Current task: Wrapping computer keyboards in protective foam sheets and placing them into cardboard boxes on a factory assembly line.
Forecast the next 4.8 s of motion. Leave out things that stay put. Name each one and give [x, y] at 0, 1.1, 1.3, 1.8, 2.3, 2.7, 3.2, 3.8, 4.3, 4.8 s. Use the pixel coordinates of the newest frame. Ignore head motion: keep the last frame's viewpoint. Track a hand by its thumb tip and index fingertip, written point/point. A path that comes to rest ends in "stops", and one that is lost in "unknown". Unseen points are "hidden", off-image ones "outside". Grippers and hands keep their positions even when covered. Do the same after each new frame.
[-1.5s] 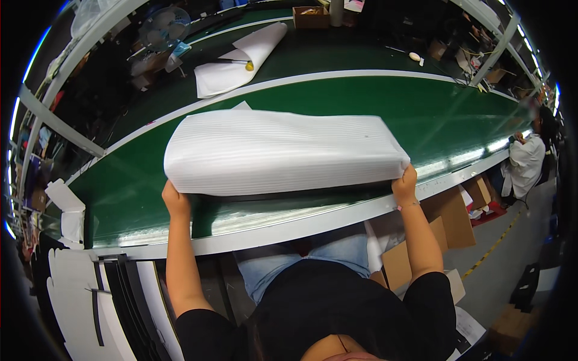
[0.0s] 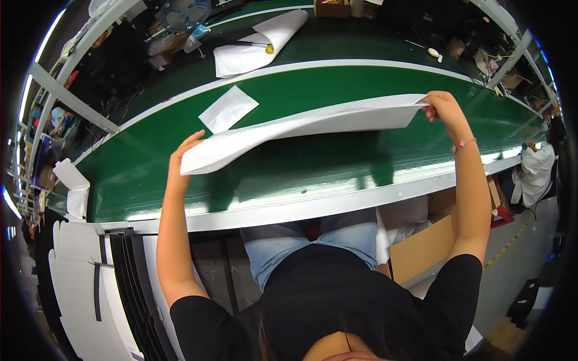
keyboard in white foam sleeve: [303, 125] [291, 140] [287, 133] [290, 139] [279, 138] [287, 142] [276, 139] [272, 139] [273, 138] [345, 68]
open white and black keyboard box: [98, 293] [98, 293] [98, 293] [98, 293] [98, 293] [98, 293] [98, 293] [106, 330] [85, 328] [143, 167]
left hand: [207, 154]/[206, 138] [173, 154]/[176, 151] [170, 148]/[174, 146] [215, 152]/[209, 139] [179, 145]/[179, 141] [192, 141]/[191, 154] [107, 271]/[108, 276] [122, 302]/[130, 310] [84, 297]/[91, 313] [205, 198]/[170, 214]
right hand: [428, 97]/[427, 107] [404, 110]/[397, 107] [396, 101]/[389, 103] [388, 102]/[384, 105] [369, 110]/[364, 103] [361, 101]/[357, 108] [354, 101]/[350, 109] [350, 103]/[345, 111] [353, 104]/[347, 110] [447, 108]/[433, 105]

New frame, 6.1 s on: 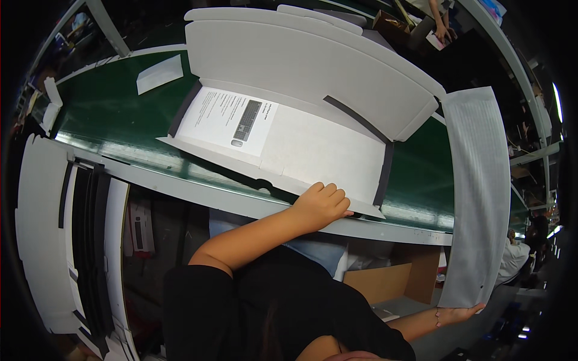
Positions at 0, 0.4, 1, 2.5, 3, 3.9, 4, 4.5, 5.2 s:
keyboard in white foam sleeve: [479, 194] [484, 188] [249, 134] [200, 119] stops
open white and black keyboard box: [294, 126] [290, 117] [299, 100] [271, 92] stops
small foam pouch with mouse: [160, 74] [160, 74] [160, 74] [128, 74] [207, 67] [368, 149] [362, 154] [365, 158] [392, 137]
left hand: [350, 208]/[339, 204] [351, 206]/[340, 200] [353, 223]/[352, 219] [109, 71]/[110, 71] [148, 12]/[159, 7] [353, 185]/[358, 150] [351, 189]/[354, 155] [353, 184]/[356, 155] [315, 103]/[305, 99]
right hand: [482, 305]/[484, 290] [482, 308]/[482, 291] [421, 156]/[401, 156] [448, 204]/[437, 210] [327, 146]/[323, 106] [379, 184]/[385, 152] [371, 187]/[376, 154] [387, 167]/[372, 139] [414, 135]/[404, 127]

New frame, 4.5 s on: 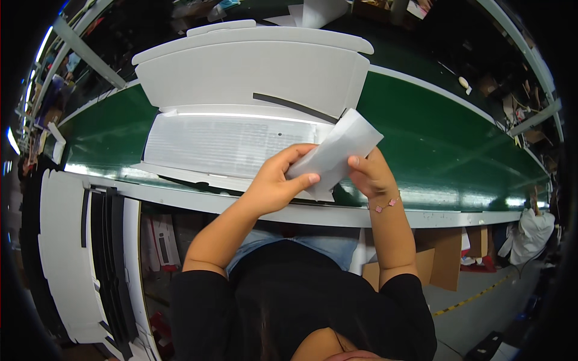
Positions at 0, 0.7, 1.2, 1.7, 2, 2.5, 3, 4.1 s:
small foam pouch with mouse: [336, 153] [377, 129] [376, 129] [333, 129] [283, 127] [268, 143] stops
left hand: [315, 180]/[318, 153] [290, 110]/[281, 107] [293, 119]/[285, 125] [283, 132]/[276, 127] [267, 142]/[265, 127] [271, 200]/[274, 179] [327, 237]/[332, 229] [343, 237]/[346, 234]
right hand: [348, 160]/[337, 135] [390, 122]/[380, 116] [387, 121]/[377, 117] [349, 120]/[343, 116] [294, 117]/[298, 115] [302, 138]/[306, 124] [440, 244]/[448, 239] [416, 218]/[425, 212]

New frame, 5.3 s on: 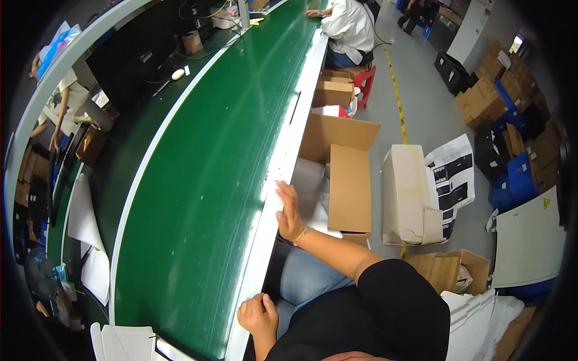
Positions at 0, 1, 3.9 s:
empty white foam sleeve: hidden [308, 218] [325, 273]
right hand: [280, 208]/[275, 197] [311, 234]/[312, 231] unknown

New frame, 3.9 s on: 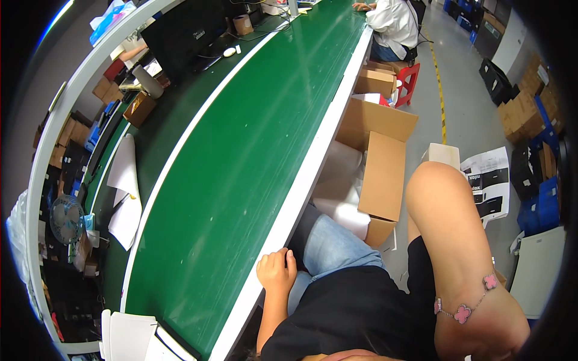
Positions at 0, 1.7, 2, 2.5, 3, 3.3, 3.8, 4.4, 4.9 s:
empty white foam sleeve: [341, 209] [338, 205] [340, 210] [333, 212] [337, 216] [343, 197] [321, 184] [187, 209] [206, 207]

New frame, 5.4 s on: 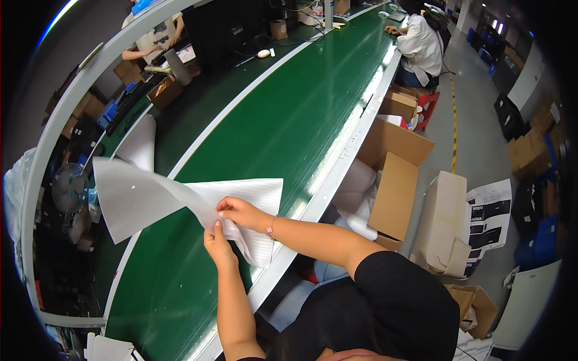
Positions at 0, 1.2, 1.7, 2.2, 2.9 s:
empty white foam sleeve: [194, 203] [202, 193] [190, 197] [186, 217] [188, 202]
left hand: [217, 224]/[218, 221] [213, 228]/[213, 224] [189, 239]/[187, 233] [195, 235]/[191, 228] [197, 234]/[197, 228]
right hand: [223, 215]/[217, 213] [227, 205]/[221, 207] [229, 197]/[224, 200] [224, 212]/[219, 213] [224, 211]/[220, 214]

